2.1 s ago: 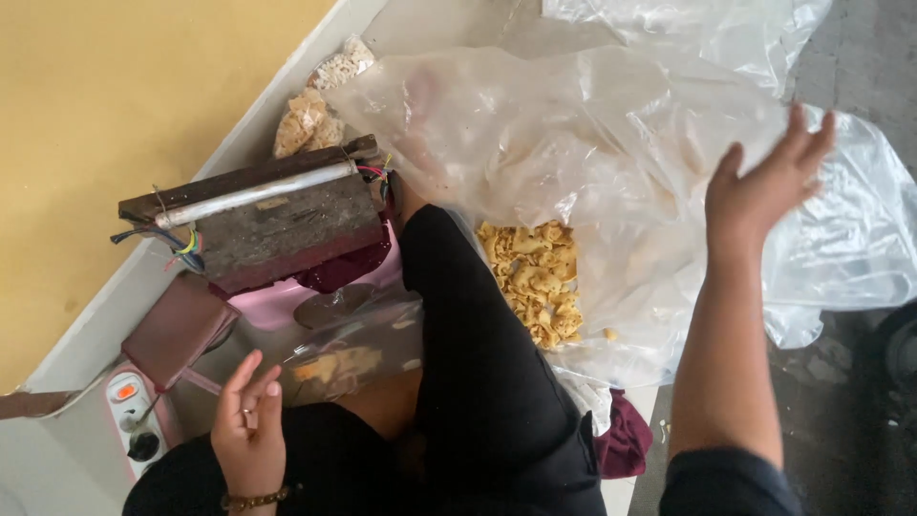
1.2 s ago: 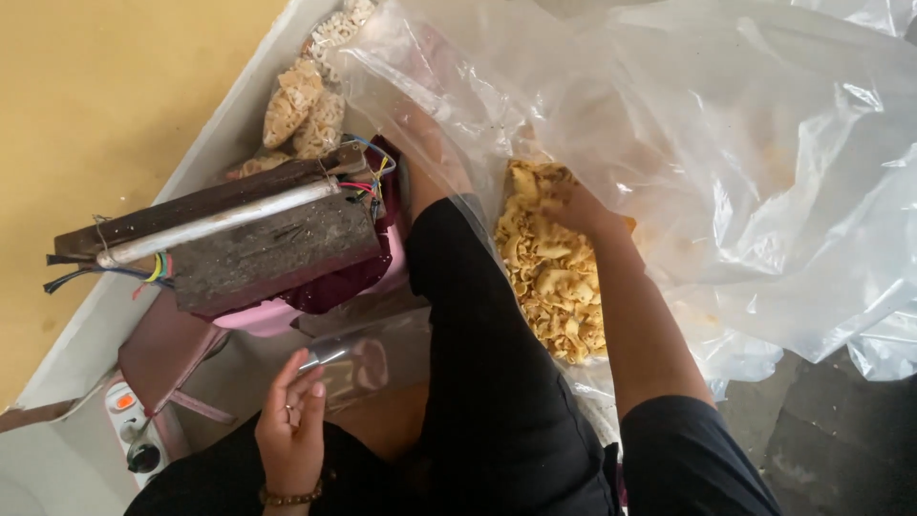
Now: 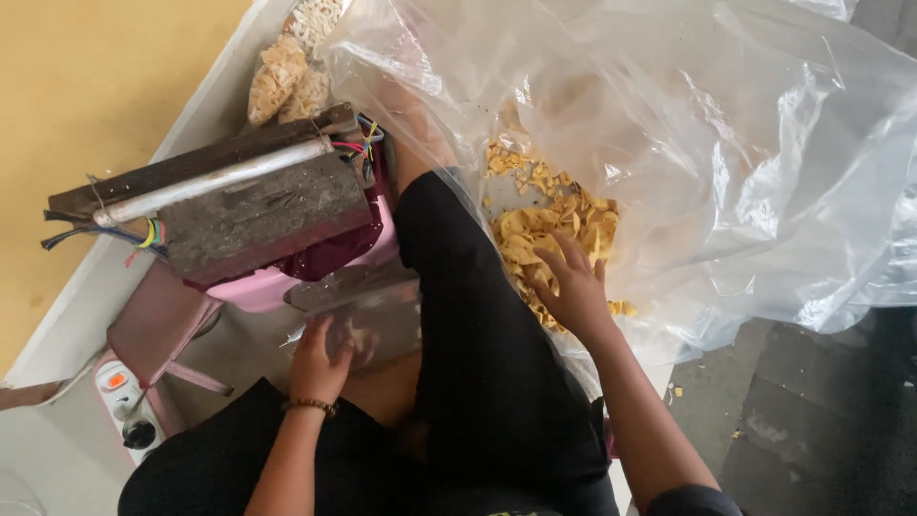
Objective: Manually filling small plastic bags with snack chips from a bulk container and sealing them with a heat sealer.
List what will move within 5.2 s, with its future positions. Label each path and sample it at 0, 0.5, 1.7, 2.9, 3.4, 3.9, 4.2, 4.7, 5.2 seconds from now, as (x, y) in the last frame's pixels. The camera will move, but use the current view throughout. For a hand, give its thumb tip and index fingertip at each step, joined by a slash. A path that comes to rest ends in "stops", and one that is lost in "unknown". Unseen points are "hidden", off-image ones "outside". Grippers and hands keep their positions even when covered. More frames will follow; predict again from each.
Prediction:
small clear plastic bag: hidden (340, 332) (312, 405) (383, 410) (372, 387) (373, 398) (357, 414) (375, 333) (378, 347)
handful of yellow chips: hidden hidden hidden (474, 356) (446, 387) (358, 406) (349, 396) (374, 345) (379, 358)
left hand: (355, 344)/(332, 318) (369, 358)/(344, 318) (301, 398)/(288, 376) (374, 398)/(381, 372) (363, 396)/(369, 354) (371, 390)/(367, 341) (368, 398)/(368, 346) (379, 381)/(361, 333) (392, 403)/(349, 338)
right hand: (535, 290)/(534, 257) (575, 388)/(573, 370) (501, 265)/(499, 243) (494, 340)/(474, 315) (444, 368)/(419, 345) (404, 395)/(363, 403) (370, 442)/(371, 405) (464, 268)/(455, 267) (562, 231)/(560, 222)

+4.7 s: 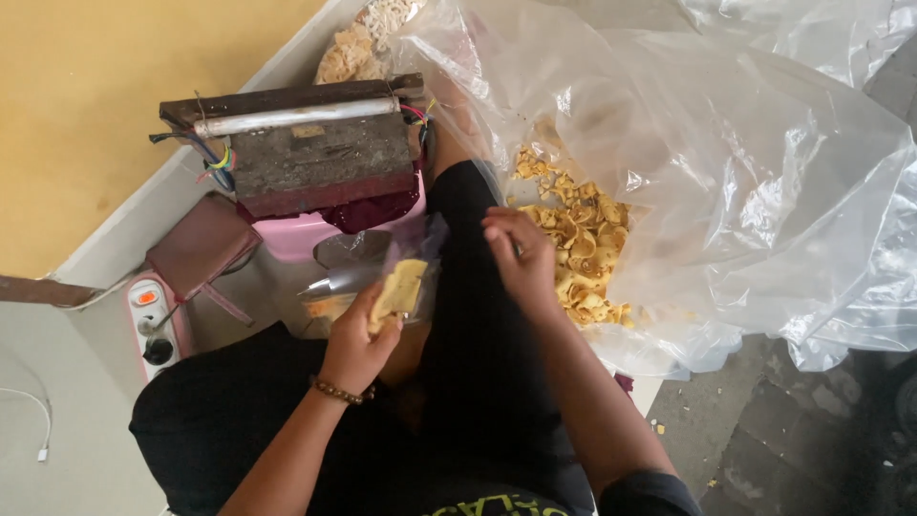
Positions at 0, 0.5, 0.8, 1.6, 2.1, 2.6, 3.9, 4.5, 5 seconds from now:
small clear plastic bag: (401, 284) (405, 290) (425, 300) (440, 323) (441, 337) (450, 317) (410, 326) (404, 318) (444, 316)
handful of yellow chips: hidden (587, 228) (512, 242) (482, 287) (459, 318) hidden hidden hidden hidden
handful of yellow chips: hidden hidden hidden hidden hidden hidden hidden (573, 206) (459, 293)
left hand: (397, 327)/(389, 281) (409, 342)/(381, 278) (394, 332)/(401, 280) (409, 372)/(416, 308) (419, 374)/(424, 308) (425, 373)/(425, 305) (394, 336)/(406, 300) (395, 326)/(397, 293) (445, 348)/(429, 280)
right hand: (492, 234)/(484, 233) (579, 236)/(577, 229) (536, 239)/(515, 227) (491, 290)/(454, 267) (476, 301)/(458, 294) (799, 42)/(769, 16) (522, 237)/(538, 198) (576, 192)/(572, 189) (473, 270)/(459, 263)

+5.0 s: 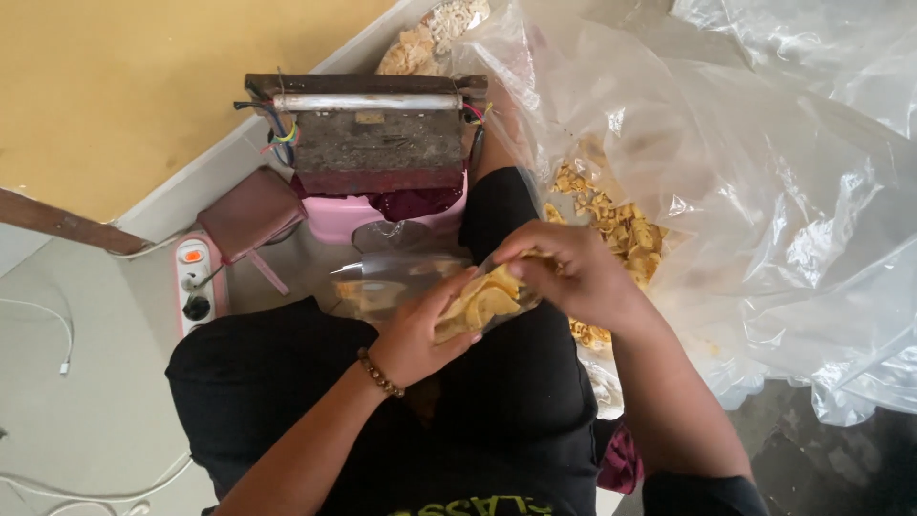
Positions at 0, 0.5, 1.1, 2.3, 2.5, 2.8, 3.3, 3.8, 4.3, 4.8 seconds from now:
small clear plastic bag: (484, 304) (461, 347) (448, 371) (415, 325) (415, 316) (410, 298) (392, 212) (397, 185) (394, 186) (366, 295)
left hand: (478, 336)/(471, 269) (468, 319)/(474, 268) (467, 302)/(478, 265) (378, 268)/(389, 279) (384, 274)/(376, 268) (368, 282)/(374, 249) (361, 164)/(364, 169) (354, 121)/(355, 124) (352, 120)/(350, 123) (353, 260)/(357, 251)
right hand: (521, 262)/(508, 254) (475, 293)/(456, 278) (474, 289)/(444, 285) (495, 274)/(499, 282) (493, 276)/(506, 277) (465, 295)/(471, 282) (447, 152)/(437, 153) (438, 117)/(437, 126) (436, 118)/(434, 124) (381, 249)/(372, 243)

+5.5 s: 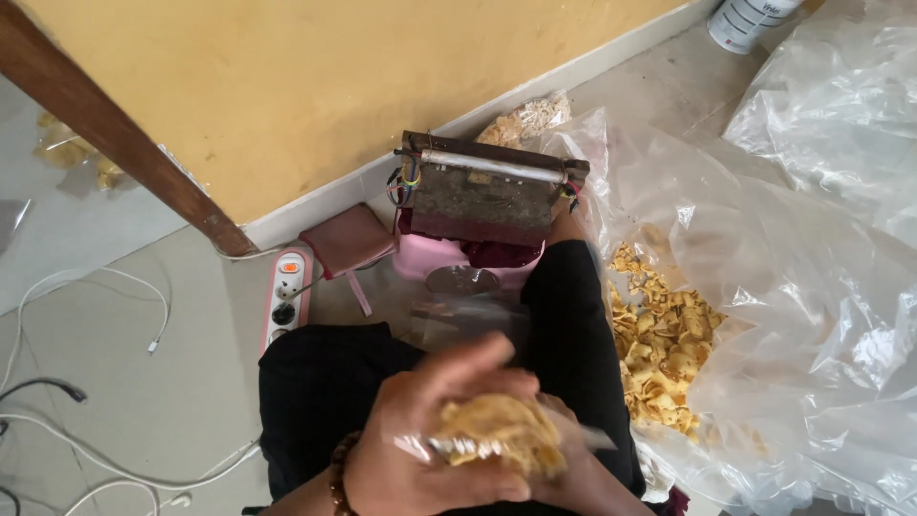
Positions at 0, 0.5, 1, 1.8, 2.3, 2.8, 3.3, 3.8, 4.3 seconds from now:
small clear plastic bag: (499, 434) hidden hidden (481, 335) (482, 306) (482, 278) (480, 242) stops
left hand: (506, 489)/(481, 353) (483, 512)/(492, 504) (453, 463)/(434, 463) (472, 286)/(490, 265) (458, 248)/(475, 240) (468, 224)/(478, 222) (462, 178)/(460, 187) stops
right hand: (484, 455)/(475, 413) (477, 497)/(476, 488) (476, 497)/(464, 478) (524, 282)/(519, 269) (532, 263)/(528, 273) (524, 225)/(517, 227) (521, 190)/(516, 197) stops

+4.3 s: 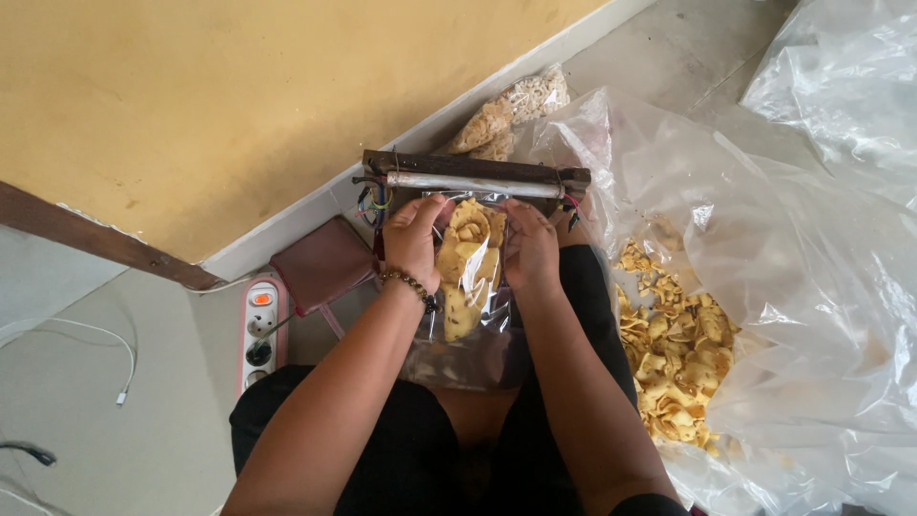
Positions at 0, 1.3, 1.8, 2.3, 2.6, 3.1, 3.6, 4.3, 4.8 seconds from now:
small clear plastic bag: (467, 267) (447, 445) outside hidden hidden hidden hidden hidden hidden
small clear plastic bag: hidden hidden hidden hidden hidden (457, 338) (425, 362) (402, 438) (408, 454)
left hand: (439, 197)/(439, 201) (462, 457)/(448, 398) outside (157, 398)/(157, 366) (467, 364)/(458, 329) (460, 354)/(446, 319) (418, 361)/(414, 327) (381, 404)/(392, 388) (377, 422)/(385, 402)
right hand: (514, 201)/(508, 203) (499, 427)/(463, 345) outside (634, 352)/(650, 328) (632, 373)/(658, 331) (622, 344)/(644, 307) (634, 333)/(665, 312) (624, 335)/(644, 300) (619, 334)/(640, 305)

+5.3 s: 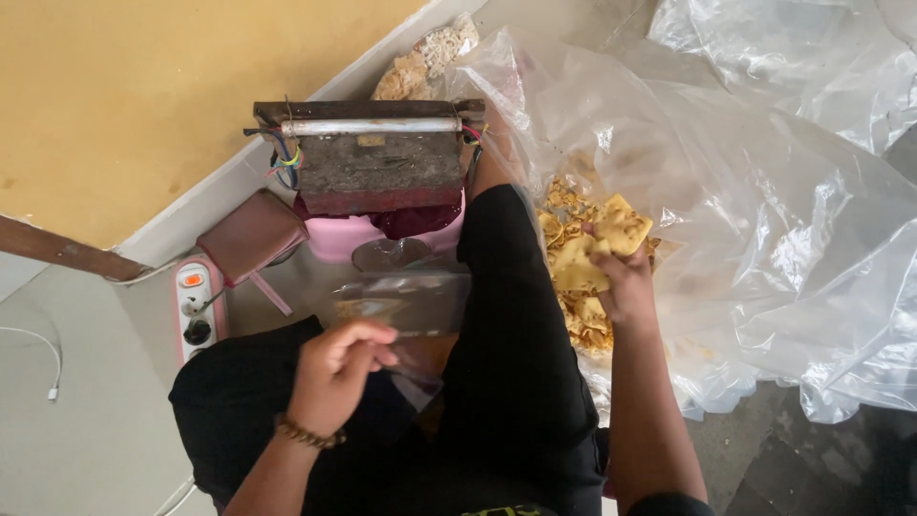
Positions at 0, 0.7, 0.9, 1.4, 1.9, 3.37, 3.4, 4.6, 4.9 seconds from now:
small clear plastic bag: (401, 373) (464, 334) (454, 329) (458, 320) (470, 322) (440, 283) (436, 289) (418, 299) (430, 295)
handful of yellow chips: (602, 244) (478, 297) (490, 300) (471, 313) (470, 318) (435, 306) (432, 312) (420, 320) (423, 309)
left hand: (376, 345)/(390, 342) (455, 327)/(471, 300) (450, 322)/(466, 288) (436, 322)/(462, 283) (465, 323)/(491, 287) (446, 336)/(433, 281) (444, 343)/(432, 285) (427, 352)/(417, 289) (421, 346)/(405, 287)
right hand: (595, 261)/(599, 225) (484, 329)/(479, 307) (501, 329)/(493, 311) (500, 340)/(496, 328) (495, 323)/(481, 317) (568, 229)/(567, 226) (567, 239)/(572, 226) (569, 270)/(573, 257) (583, 285)/(591, 263)

